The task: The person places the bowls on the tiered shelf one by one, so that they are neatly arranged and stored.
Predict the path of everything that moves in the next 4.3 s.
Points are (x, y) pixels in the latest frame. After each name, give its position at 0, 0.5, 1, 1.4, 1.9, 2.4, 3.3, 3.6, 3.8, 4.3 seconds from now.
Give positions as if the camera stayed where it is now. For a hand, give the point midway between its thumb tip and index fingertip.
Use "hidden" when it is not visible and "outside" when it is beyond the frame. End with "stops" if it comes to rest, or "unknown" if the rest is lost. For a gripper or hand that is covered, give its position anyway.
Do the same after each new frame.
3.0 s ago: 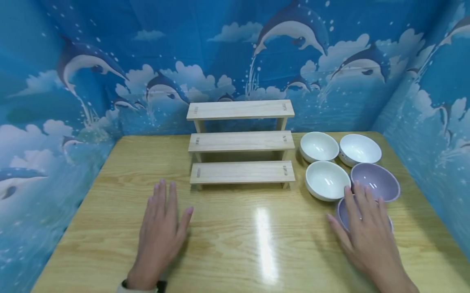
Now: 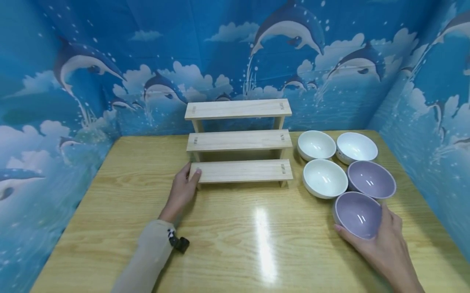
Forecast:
purple bowl: (358, 216) (358, 216) (358, 216) (359, 217) (354, 217) (332, 209) (282, 192) (267, 185) (258, 180) (236, 164)
right hand: (363, 215) (363, 216) (362, 217) (363, 217) (355, 218) (333, 208) (282, 192) (267, 185) (258, 180) (236, 164)

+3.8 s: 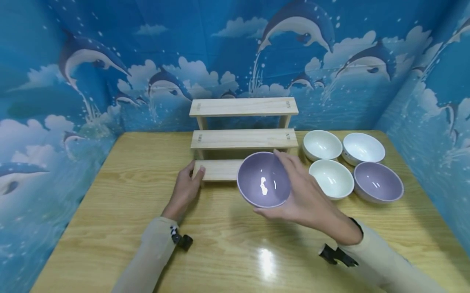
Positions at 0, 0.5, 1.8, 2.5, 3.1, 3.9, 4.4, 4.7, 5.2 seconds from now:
purple bowl: (264, 180) (242, 163) (220, 109) (217, 94) stops
right hand: (264, 180) (242, 164) (222, 109) (219, 91) (215, 89) (214, 87) (219, 89) (220, 93) (223, 104)

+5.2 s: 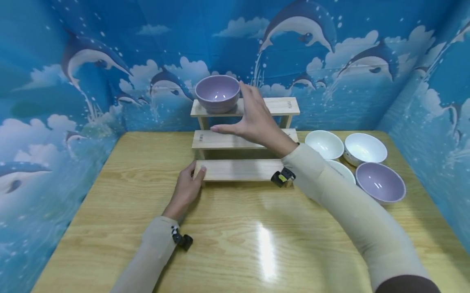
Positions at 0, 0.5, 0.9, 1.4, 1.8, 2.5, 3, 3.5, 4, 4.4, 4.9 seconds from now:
right hand: (224, 104) (243, 129) (275, 151) (325, 166) (360, 172) (389, 174) (392, 178) (379, 181) (379, 180) (380, 181) (383, 182)

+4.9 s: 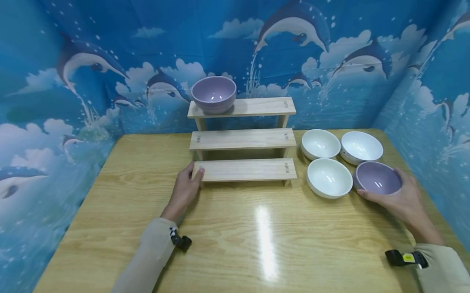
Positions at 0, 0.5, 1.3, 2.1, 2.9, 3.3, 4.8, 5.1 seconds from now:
purple bowl: (380, 181) (386, 183) (387, 179) (364, 167) (331, 154) (318, 147) (274, 107) (270, 102)
right hand: (379, 180) (386, 181) (388, 177) (364, 165) (330, 153) (319, 145) (275, 105) (272, 99)

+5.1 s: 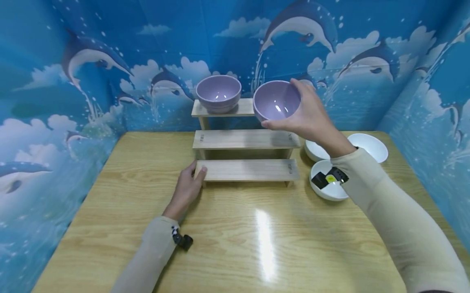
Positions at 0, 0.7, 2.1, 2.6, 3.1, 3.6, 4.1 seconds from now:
purple bowl: (277, 103) (272, 93) stops
right hand: (278, 99) (272, 88) (272, 85) unknown

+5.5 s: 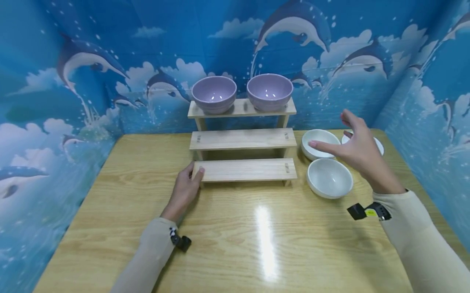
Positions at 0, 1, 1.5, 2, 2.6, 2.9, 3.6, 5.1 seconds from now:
right hand: (328, 123) (336, 167) (332, 174) (328, 177) (328, 176) (327, 176) (334, 178) (329, 179)

